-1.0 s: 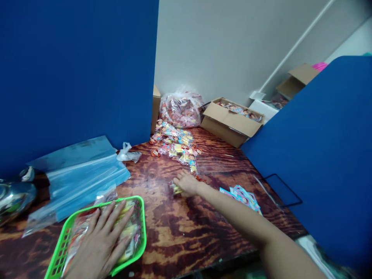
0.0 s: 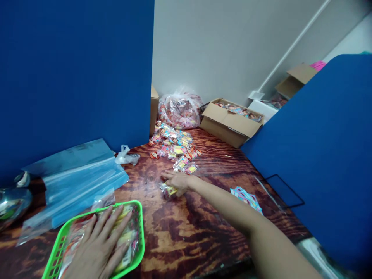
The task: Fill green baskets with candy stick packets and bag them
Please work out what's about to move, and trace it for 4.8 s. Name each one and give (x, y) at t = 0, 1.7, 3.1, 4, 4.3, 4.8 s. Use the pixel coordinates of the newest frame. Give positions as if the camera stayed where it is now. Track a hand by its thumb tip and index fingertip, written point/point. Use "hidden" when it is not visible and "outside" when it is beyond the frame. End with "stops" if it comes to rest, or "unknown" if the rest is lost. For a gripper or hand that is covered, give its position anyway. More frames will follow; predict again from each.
bunch of candy stick packets: (170, 189) (157, 247) (188, 225) (182, 222) (182, 222) (178, 227)
right hand: (179, 194)/(168, 185) (153, 267)/(155, 275) (219, 195)/(208, 188) (195, 223)/(191, 197) (190, 234)/(190, 199) (188, 236)/(176, 207)

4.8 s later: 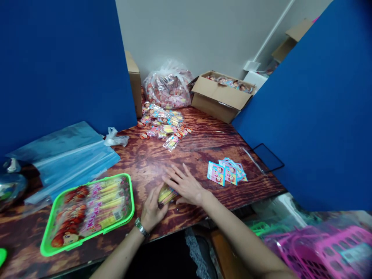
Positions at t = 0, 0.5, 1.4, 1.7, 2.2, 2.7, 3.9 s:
bunch of candy stick packets: (168, 193) (147, 201) (65, 221) (73, 225) (84, 214) (90, 213) (102, 210)
left hand: (166, 200)/(165, 183) (137, 216)/(138, 183) (46, 245)/(48, 194) (61, 243)/(61, 202) (77, 222)/(68, 188) (78, 218)/(72, 191) (100, 216)/(94, 187)
right hand: (178, 200)/(166, 177) (151, 209)/(149, 189) (71, 246)/(66, 205) (83, 245)/(72, 211) (90, 227)/(77, 194) (94, 221)/(79, 186) (104, 219)/(93, 197)

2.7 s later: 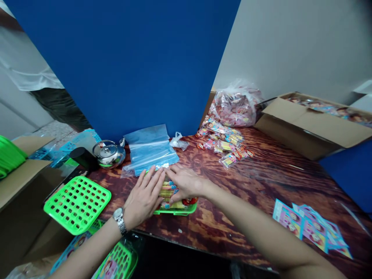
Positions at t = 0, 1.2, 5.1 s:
green perforated lid: (77, 204) (77, 204) (83, 198)
left hand: (161, 195)/(166, 174) (172, 201)/(174, 177) unknown
right hand: (169, 203)/(162, 171) (172, 205)/(166, 184) (98, 175)/(89, 174)

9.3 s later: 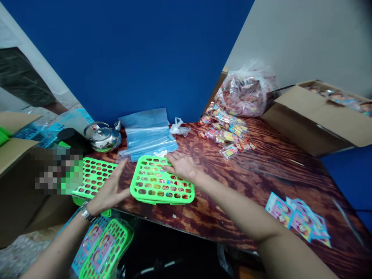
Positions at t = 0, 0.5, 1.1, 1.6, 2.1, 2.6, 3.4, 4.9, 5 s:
green plastic basket: (163, 188) (163, 188) (163, 188) (163, 188) (163, 188) (167, 190) (179, 202) stops
green perforated lid: (162, 181) (165, 180) (164, 180) (164, 180) (164, 180) (167, 185) (179, 198) (178, 195) (177, 195)
left hand: (136, 187)/(130, 159) (147, 194)/(161, 186) (149, 203)/(163, 192) (149, 202)/(162, 196) (152, 204)/(165, 198) (165, 206)/(165, 205) (177, 226)/(189, 212) (173, 225)/(195, 216) (172, 225)/(196, 217)
right hand: (162, 168)/(164, 157) (162, 167)/(164, 157) (162, 167)/(164, 156) (161, 168)/(163, 157) (163, 165)/(162, 156) (165, 166)/(167, 163) (181, 173)/(181, 175) (178, 175)/(171, 169) (177, 176)/(171, 167)

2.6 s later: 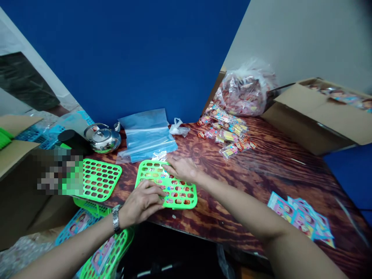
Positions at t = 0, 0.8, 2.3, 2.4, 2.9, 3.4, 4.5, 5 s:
green plastic basket: (166, 190) (178, 202) stops
green perforated lid: (166, 184) (178, 198) (177, 195) (176, 195) (179, 197) (179, 197) (182, 197) (179, 195)
left hand: (164, 205)/(164, 204) (176, 226)/(188, 212) (172, 225)/(194, 216) (171, 225)/(195, 217) (179, 214)/(193, 199) (181, 212)/(185, 178) (181, 209)/(190, 182) (182, 211)/(189, 182)
right hand: (164, 166)/(166, 163) (180, 173)/(180, 175) (177, 174)/(171, 169) (176, 176)/(170, 167) (177, 174)/(176, 176) (179, 174)/(173, 163) (203, 221)/(198, 193) (198, 223)/(192, 210)

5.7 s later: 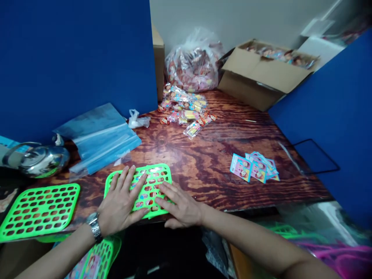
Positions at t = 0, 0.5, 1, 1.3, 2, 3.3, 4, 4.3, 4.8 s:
green plastic basket: (138, 195) (138, 195) (138, 195) (146, 195) (147, 195) (142, 195) stops
left hand: (148, 205)/(147, 174) (148, 205)/(147, 175) (148, 204)/(147, 174) (148, 210)/(149, 174) (147, 210)/(147, 173) (150, 206)/(154, 180) stops
right hand: (165, 222)/(157, 198) (162, 159)/(164, 166) (167, 159)/(167, 166) (147, 155)/(147, 158) (111, 173)/(117, 172) (159, 172)/(156, 158) (162, 162)/(157, 165) (163, 160)/(154, 164) (164, 159)/(153, 163)

